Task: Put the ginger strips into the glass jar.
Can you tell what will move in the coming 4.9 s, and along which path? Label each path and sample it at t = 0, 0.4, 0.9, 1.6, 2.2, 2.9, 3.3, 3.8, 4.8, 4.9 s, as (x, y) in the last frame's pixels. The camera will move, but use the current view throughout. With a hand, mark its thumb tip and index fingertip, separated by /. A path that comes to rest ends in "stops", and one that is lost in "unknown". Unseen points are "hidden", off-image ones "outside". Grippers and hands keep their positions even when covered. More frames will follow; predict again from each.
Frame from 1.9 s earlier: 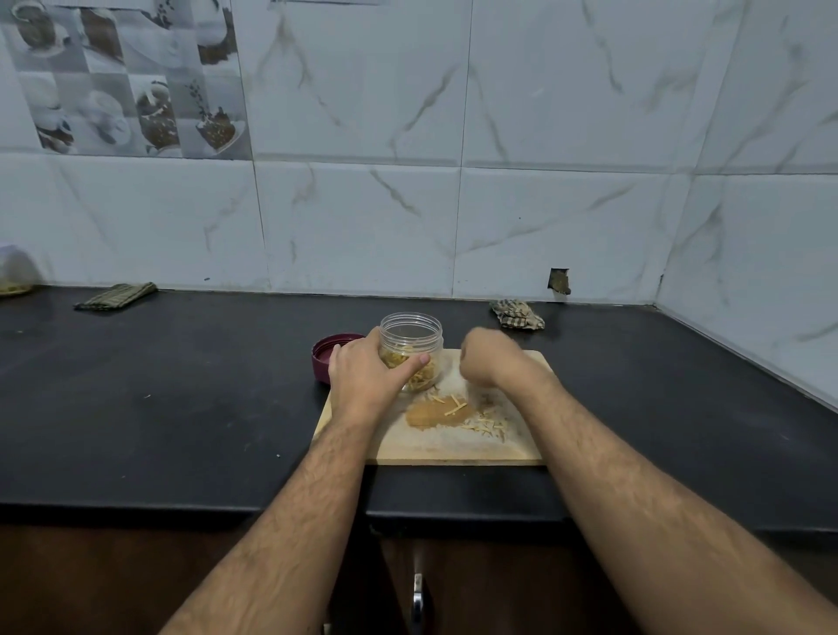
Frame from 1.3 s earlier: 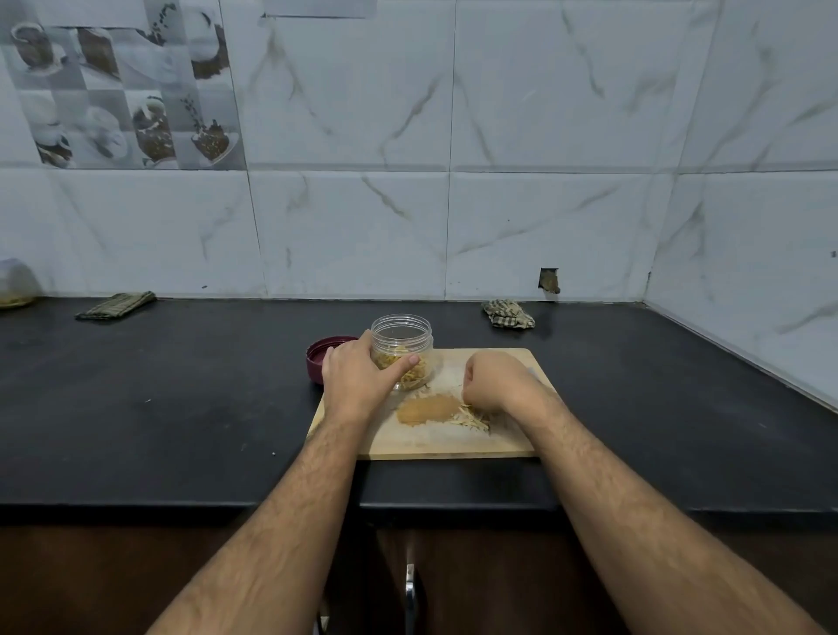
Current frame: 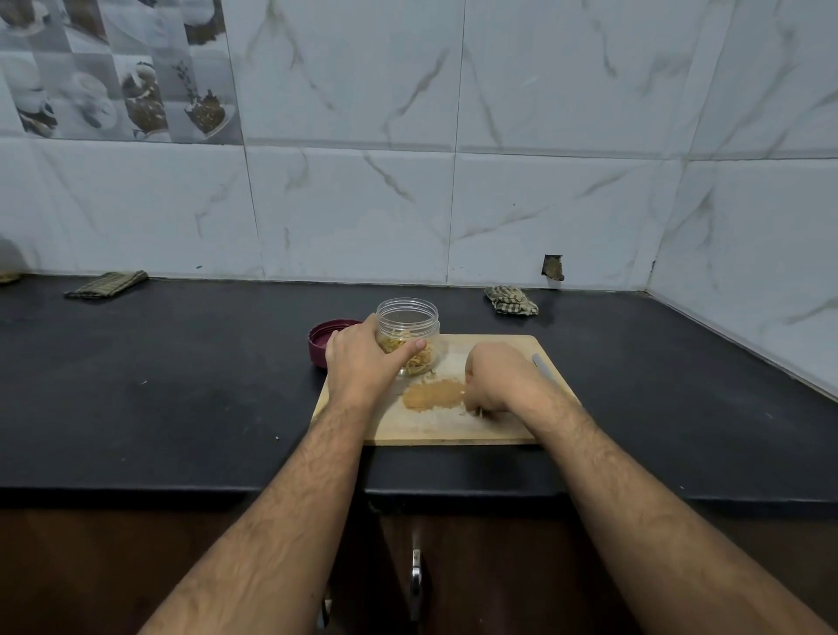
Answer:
clear glass jar: (409, 336) (413, 338) (413, 338) (411, 338) (413, 338) (415, 338) (414, 339) (415, 341) (423, 343) (425, 342)
maroon jar lid: (325, 340) (325, 340) (325, 340) (325, 340) (325, 340) (325, 340) (325, 340) (348, 345) (384, 305) (404, 291)
bunch of ginger strips: (475, 410) (437, 294) hidden hidden hidden hidden hidden hidden hidden hidden
pinch of ginger strips: hidden (475, 409) (475, 409) (469, 411) (447, 400) hidden hidden hidden hidden hidden
left hand: (423, 334)/(394, 329) (428, 338)/(400, 325) (428, 335)/(400, 327) (429, 336)/(397, 328) (429, 337)/(398, 331) (431, 337)/(403, 326) (425, 329)/(398, 338) (329, 320)/(302, 325) (395, 302)/(384, 282) (416, 309)/(407, 279)
right hand: (472, 400)/(476, 398) (450, 304)/(447, 307) (432, 289)/(418, 294) (475, 408)/(465, 406) (449, 403)/(452, 409) (435, 295)/(428, 299) (435, 299)/(421, 308) (445, 346)/(466, 302) (405, 376)/(438, 330) (406, 375)/(438, 330)

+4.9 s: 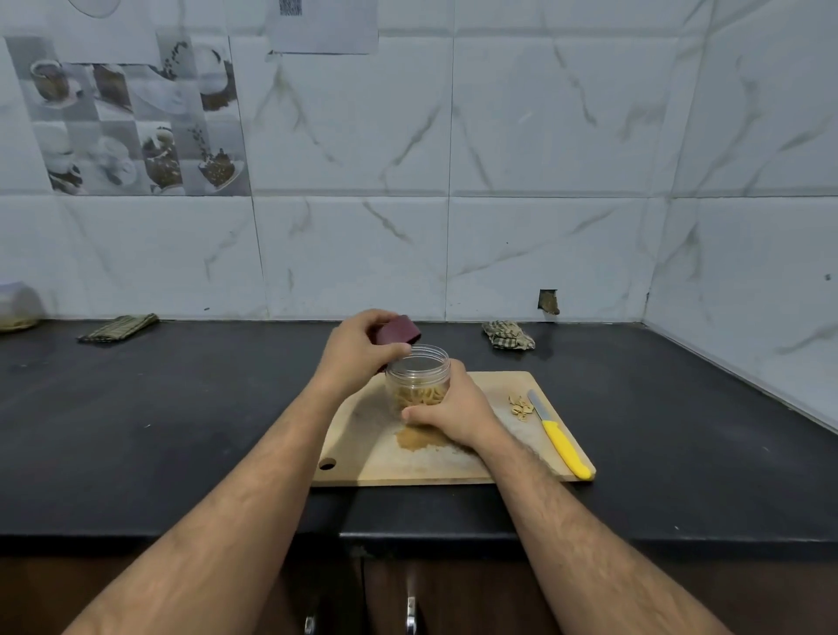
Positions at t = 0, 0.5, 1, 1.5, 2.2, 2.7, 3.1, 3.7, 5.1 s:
clear glass jar: (419, 381) (422, 390) (417, 393) (411, 398) (410, 399) (411, 400) (411, 400) (413, 399) (429, 383)
maroon jar lid: (397, 333) (428, 352) (417, 353) (414, 358) (414, 360) (414, 360) (413, 359) (413, 358) (419, 347)
left hand: (409, 349)/(401, 321) (430, 343)/(443, 334) (429, 357)/(416, 321) (428, 364)/(415, 320) (424, 363)/(409, 310) (430, 350)/(385, 308) (419, 347)/(386, 309) (435, 374)/(401, 316) (442, 348)/(399, 305)
right hand: (401, 414)/(433, 369) (399, 415)/(435, 375) (402, 421)/(438, 370) (401, 426)/(428, 380) (400, 424)/(428, 377) (399, 422)/(428, 378) (400, 421)/(429, 379) (385, 426)/(415, 371) (404, 398)/(429, 359)

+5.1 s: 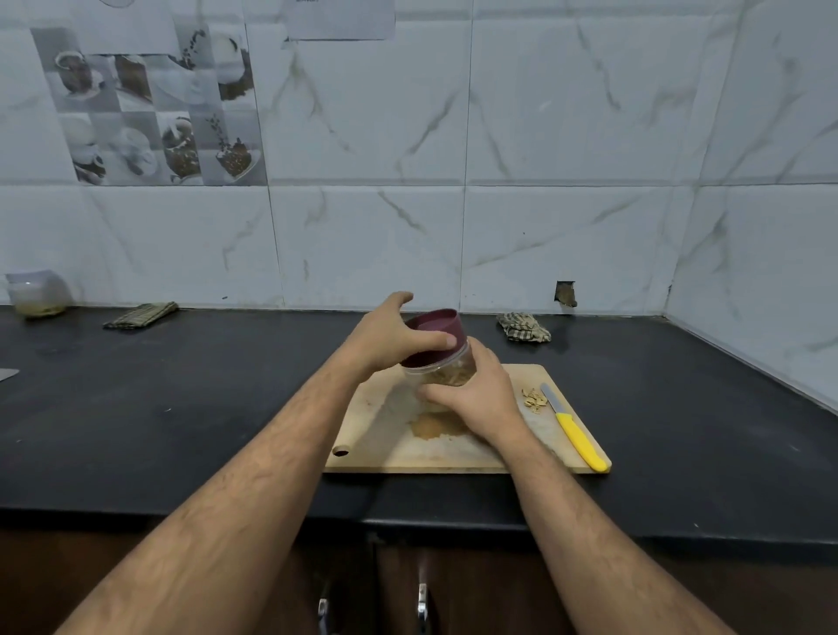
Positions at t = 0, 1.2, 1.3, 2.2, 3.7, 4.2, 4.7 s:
clear glass jar: (443, 373) (436, 368) (445, 367) (441, 368) (424, 333) stops
maroon jar lid: (433, 336) (438, 330) (443, 329) (433, 329) (427, 301) stops
left hand: (457, 338)/(414, 295) (445, 330)/(415, 279) (433, 331)/(407, 289) (453, 329)/(398, 280) (403, 297)/(413, 311) (406, 300)/(413, 313) (391, 310)/(389, 318)
right hand: (418, 388)/(443, 349) (421, 375)/(442, 344) (424, 374)/(450, 343) (413, 383)/(441, 349) (419, 331)/(437, 308) (415, 332)/(434, 313) (451, 329)/(471, 309)

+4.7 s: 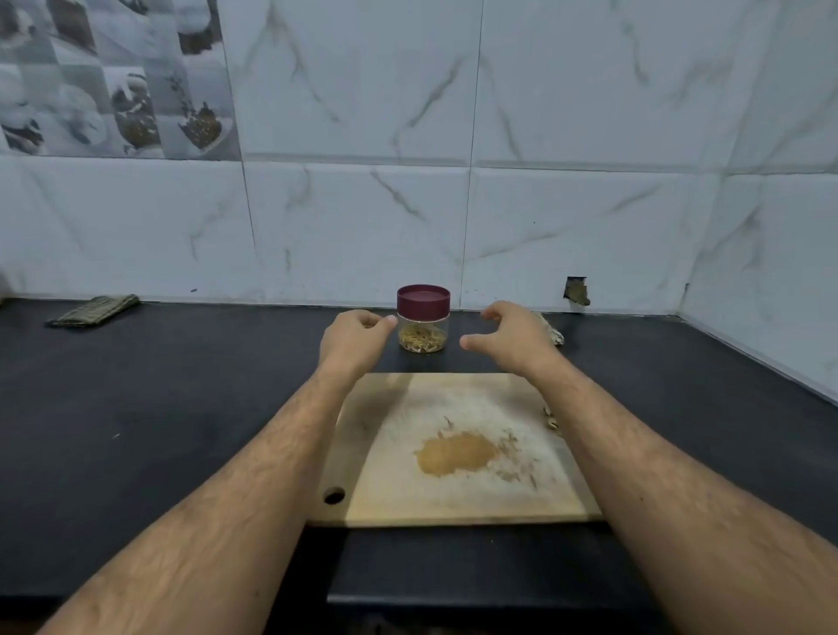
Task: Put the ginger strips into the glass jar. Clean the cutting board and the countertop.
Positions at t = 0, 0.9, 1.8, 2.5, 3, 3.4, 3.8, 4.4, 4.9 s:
wooden cutting board: (453, 445) (463, 447) (639, 579) outside outside outside outside outside outside
yellow-handled knife: hidden (617, 463) outside hidden outside outside outside outside outside
pile of ginger peel scraps: (550, 419) (550, 419) (780, 505) outside outside outside outside hidden hidden
left hand: (391, 314)/(388, 323) (354, 446)/(326, 457) (471, 555)/(472, 553) outside outside outside outside outside outside
right hand: (463, 337)/(484, 311) (613, 471)/(628, 478) outside unknown

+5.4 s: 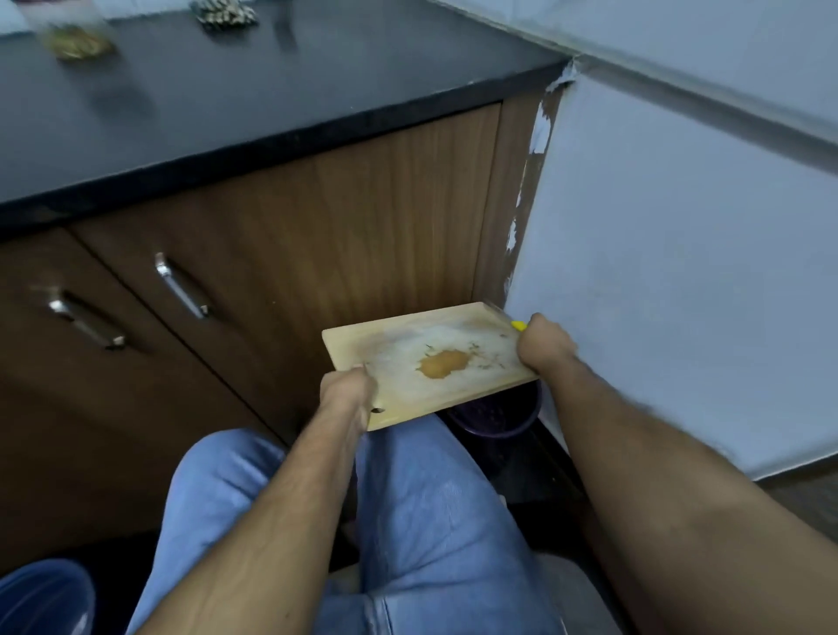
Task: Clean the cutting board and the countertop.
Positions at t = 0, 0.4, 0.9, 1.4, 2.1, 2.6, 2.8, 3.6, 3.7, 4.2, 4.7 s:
wooden cutting board: (433, 360) (392, 352) (304, 287) (53, 105) (41, 97) (58, 92) stops
yellow-handled knife: (517, 325) (505, 302) (496, 203) (243, 8) (149, 39) (142, 28) outside outside outside stops
checkered cloth: (225, 13) (225, 13) (225, 13) (225, 13) (225, 13) (225, 13) (225, 13) (207, 4) (205, 3) outside outside
left hand: (363, 363)/(365, 375) (294, 360)/(300, 370) (108, 298)/(135, 313) outside outside outside outside (22, 5)/outside (21, 5)/outside (49, 59)/(44, 57) outside
right hand: (532, 334)/(534, 330) (526, 317)/(525, 309) (525, 222)/(528, 206) (305, 40)/(311, 42) (204, 59)/(204, 56) (192, 44)/(191, 39) outside outside outside (209, 11)/(218, 12) outside

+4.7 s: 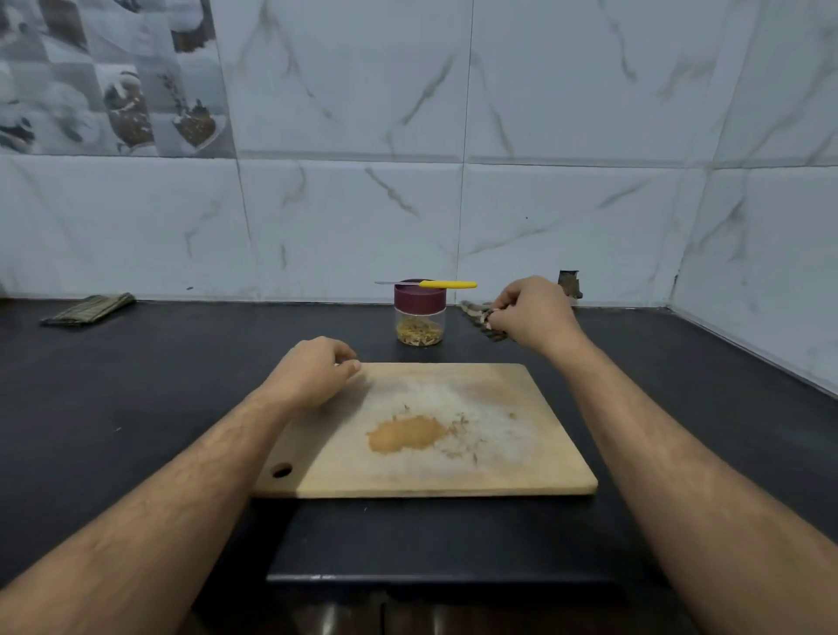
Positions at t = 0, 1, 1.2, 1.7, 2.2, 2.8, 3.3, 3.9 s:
checkered cloth: (483, 318) (293, 449) (292, 426) (310, 365) (314, 363) (398, 360) (360, 435) (365, 403)
left hand: (355, 359)/(355, 359) (276, 435)/(289, 430) (283, 430)/(288, 420) (280, 432)/(289, 431) (300, 417)/(305, 387) (314, 414)/(305, 405) (312, 415)/(314, 407) (311, 414)/(313, 412)
right hand: (499, 319)/(493, 318) (310, 447)/(316, 423) (310, 423)/(317, 405) (319, 370)/(323, 362) (317, 381)/(327, 373) (395, 378)/(398, 358) (370, 441)/(363, 414) (384, 408)/(373, 390)

